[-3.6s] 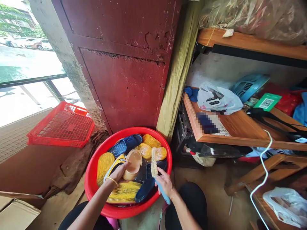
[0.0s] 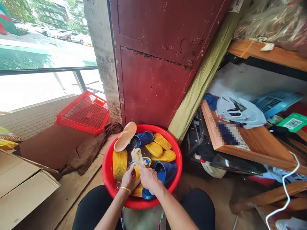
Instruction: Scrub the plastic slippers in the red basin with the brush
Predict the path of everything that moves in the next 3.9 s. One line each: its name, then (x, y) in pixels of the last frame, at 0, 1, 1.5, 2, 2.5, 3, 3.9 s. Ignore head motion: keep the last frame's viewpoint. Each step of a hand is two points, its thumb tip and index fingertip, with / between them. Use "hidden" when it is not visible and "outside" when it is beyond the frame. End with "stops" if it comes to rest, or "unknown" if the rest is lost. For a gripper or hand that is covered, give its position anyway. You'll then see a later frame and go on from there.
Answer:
scrub brush with light blue handle: (140, 165) (144, 190) (152, 179) (155, 182) (155, 207) stops
yellow slipper with cartoon strap and white trim: (140, 169) (137, 168) (136, 167) (136, 162) stops
right hand: (143, 175)/(138, 168) (151, 205)/(144, 203) (156, 186)/(151, 180) (139, 169)/(138, 167) (141, 166)/(138, 167) (141, 171)/(138, 170) (140, 168)/(138, 171)

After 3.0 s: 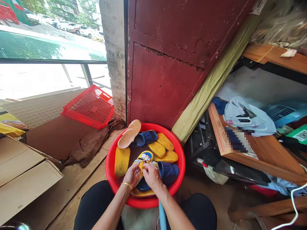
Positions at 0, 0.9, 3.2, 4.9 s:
scrub brush with light blue handle: (162, 211) (162, 211) (162, 211) (145, 170)
yellow slipper with cartoon strap and white trim: (142, 163) (141, 162) (136, 168) (140, 159)
left hand: (140, 164)/(140, 161) (140, 164)/(140, 161) (144, 177)/(145, 174) (139, 164)/(138, 160)
right hand: (145, 169)/(142, 169) (144, 167)/(141, 169) (166, 163)/(165, 165) (150, 184)/(147, 170)

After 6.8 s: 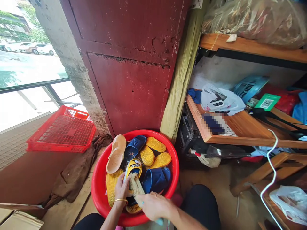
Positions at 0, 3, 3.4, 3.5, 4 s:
scrub brush with light blue handle: (141, 195) (148, 179) (149, 181) (152, 180) (155, 179)
yellow slipper with cartoon strap and white trim: (132, 175) hidden (135, 177) (136, 178) (135, 141)
right hand: (146, 208)/(139, 203) (152, 190)/(149, 177) (153, 188)/(151, 177) (154, 186)/(153, 176) (158, 181)/(157, 174)

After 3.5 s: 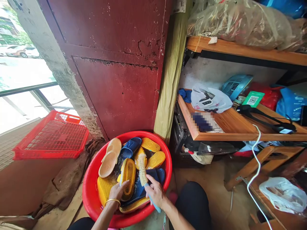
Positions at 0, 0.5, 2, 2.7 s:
scrub brush with light blue handle: (145, 180) (148, 178) (154, 167) (141, 180)
yellow slipper with cartoon strap and white trim: (127, 179) (126, 142) (121, 143) (121, 143)
dark blue plastic slipper: (148, 180) (148, 180) (129, 179) (119, 186)
left hand: (127, 180)/(127, 186) (124, 150)/(121, 151) (138, 176)/(136, 177) (138, 182)/(138, 180)
right hand: (145, 186)/(145, 176) (149, 181)/(149, 174) (153, 172)/(154, 163) (145, 193)/(138, 183)

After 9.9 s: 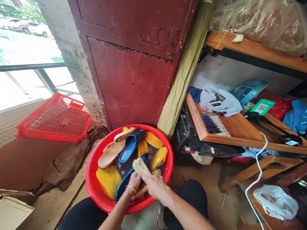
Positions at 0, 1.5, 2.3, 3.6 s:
scrub brush with light blue handle: (145, 172) (153, 158) (162, 162) hidden
dark blue plastic slipper: (126, 183) (136, 171) (136, 169) (146, 169)
left hand: (145, 170)/(141, 176) (136, 165)/(134, 166) (136, 162)/(137, 162) (144, 178)/(141, 177)
right hand: (149, 183)/(144, 177) (157, 167)/(152, 161) (166, 170)/(161, 169) unknown

